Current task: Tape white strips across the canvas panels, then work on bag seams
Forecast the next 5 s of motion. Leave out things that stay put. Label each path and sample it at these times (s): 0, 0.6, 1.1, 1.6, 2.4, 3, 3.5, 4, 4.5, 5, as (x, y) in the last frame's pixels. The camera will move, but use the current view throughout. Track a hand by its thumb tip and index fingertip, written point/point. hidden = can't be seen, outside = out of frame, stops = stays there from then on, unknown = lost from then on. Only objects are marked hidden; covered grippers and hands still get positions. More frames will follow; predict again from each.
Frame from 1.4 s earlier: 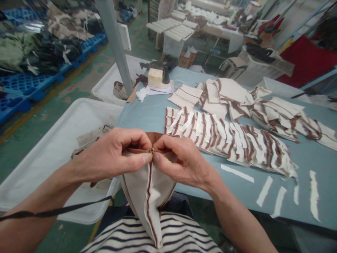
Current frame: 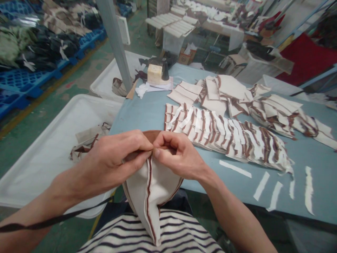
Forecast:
cream canvas bag with brown lining: (151, 185) (146, 190) (148, 190) (147, 197) (158, 191) (168, 186) (165, 189) (163, 192) (158, 196) (157, 193)
right hand: (153, 154)/(159, 155) (153, 154)/(152, 160) (151, 155)/(160, 158) (157, 159)/(161, 172) (173, 157)/(175, 160) (165, 165)/(175, 168) (168, 162)/(173, 169) (168, 164)/(168, 171) (165, 169)/(168, 176) (167, 165)/(166, 171)

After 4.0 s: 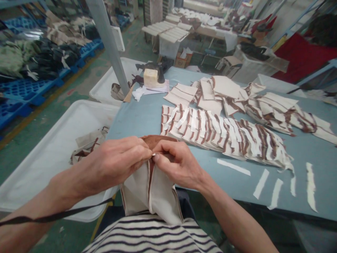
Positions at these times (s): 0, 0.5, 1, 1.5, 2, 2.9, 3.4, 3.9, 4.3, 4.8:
cream canvas bag with brown lining: (151, 184) (145, 187) (144, 184) (144, 180) (145, 173) (142, 175) (147, 180) (144, 180) (146, 179) (143, 177)
left hand: (143, 157)/(144, 166) (138, 161)/(147, 161) (139, 159)/(136, 168) (144, 157)/(134, 164) (125, 149)/(129, 149) (149, 126)/(141, 164) (151, 157)/(145, 166) (143, 160)/(143, 167) (141, 157)/(144, 164) (143, 153)/(134, 163)
right hand: (156, 158)/(156, 165) (152, 162)/(155, 169) (154, 158)/(154, 165) (152, 154)/(164, 155) (159, 153)/(164, 156) (153, 155)/(160, 157) (149, 159)/(158, 161) (145, 161)/(155, 163) (153, 153)/(155, 158) (147, 148)/(151, 153)

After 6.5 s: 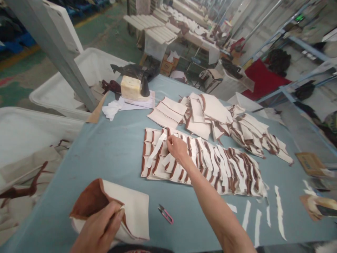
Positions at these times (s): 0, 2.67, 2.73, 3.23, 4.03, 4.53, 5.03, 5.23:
cream canvas bag with brown lining: (116, 209) outside outside hidden hidden outside outside outside
white fabric strip: (157, 148) outside hidden hidden hidden hidden hidden hidden
left hand: (121, 209)/(118, 226) outside outside unknown
right hand: (170, 141)/(168, 142) outside outside unknown

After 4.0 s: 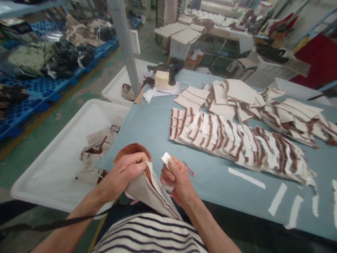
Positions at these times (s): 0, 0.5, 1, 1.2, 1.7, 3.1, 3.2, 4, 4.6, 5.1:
cream canvas bag with brown lining: (145, 183) (150, 164) (148, 154) (148, 151) (148, 140) (147, 144) (146, 146) (153, 172) (163, 176) (161, 177)
white fabric strip: (167, 163) (174, 158) (163, 147) (163, 145) (162, 139) (163, 150) (162, 152) (170, 179) (169, 169) (173, 175)
left hand: (146, 161)/(142, 176) (150, 155)/(152, 161) (152, 144)/(157, 150) (152, 140)/(158, 146) (153, 133)/(158, 140) (155, 148)/(161, 151) (157, 149)/(161, 152) (155, 155)/(162, 157) (159, 160)/(167, 163) (166, 173)/(174, 171)
right hand: (168, 157)/(168, 170) (168, 154)/(170, 168) (160, 144)/(163, 155) (160, 140)/(162, 150) (158, 133)/(161, 142) (164, 142)/(166, 154) (164, 142)/(167, 155) (168, 180)/(175, 194) (164, 161)/(172, 168) (164, 172)/(177, 182)

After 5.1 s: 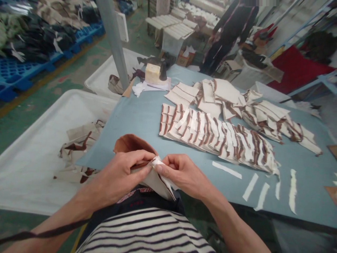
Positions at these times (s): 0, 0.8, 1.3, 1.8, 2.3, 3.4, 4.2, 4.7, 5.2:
cream canvas bag with brown lining: (147, 171) (145, 160) (141, 151) (148, 151) (146, 148) (148, 149) (145, 161) (147, 164) (138, 168)
white fabric strip: (160, 169) (159, 164) (164, 164) (163, 148) (157, 144) (157, 152) (154, 161) (161, 165) (152, 169)
left hand: (152, 167)/(160, 165) (149, 158)/(150, 165) (151, 142)/(150, 148) (147, 145)/(151, 149) (150, 139)/(152, 146) (145, 141)/(142, 151) (144, 146)/(144, 160) (147, 148)/(146, 160) (144, 142)/(140, 152)
right hand: (150, 165)/(164, 176) (149, 150)/(160, 163) (154, 154)/(160, 169) (153, 134)/(158, 149) (154, 135)/(157, 147) (143, 136)/(157, 148) (145, 141)/(154, 155) (153, 157)/(165, 166) (144, 168)/(152, 191)

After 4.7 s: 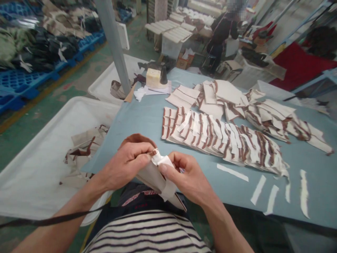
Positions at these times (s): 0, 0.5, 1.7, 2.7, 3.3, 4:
cream canvas bag with brown lining: (152, 172) (142, 175) (162, 178) (160, 172) (150, 180) (157, 167)
white fabric strip: (165, 172) (157, 176) (158, 196) (159, 194) (158, 199) (162, 208)
left hand: (151, 155)/(151, 167) (148, 149)/(144, 159) (159, 166)/(159, 171) (155, 163)/(149, 175) (154, 162)/(142, 177) (153, 170)/(138, 184)
right hand: (157, 165)/(170, 173) (149, 176)/(157, 199) (162, 177)/(179, 176) (171, 173)/(170, 178) (161, 170)/(163, 180) (163, 177)/(169, 181)

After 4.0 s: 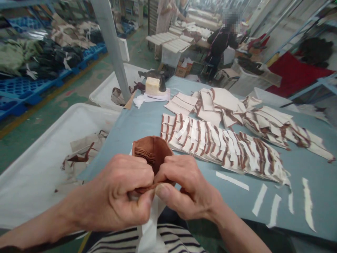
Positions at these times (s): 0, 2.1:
cream canvas bag with brown lining: (150, 179) (101, 130)
cream canvas panel with brown edges: (164, 127) (150, 136)
left hand: (146, 182)/(129, 199) (142, 135)/(139, 140)

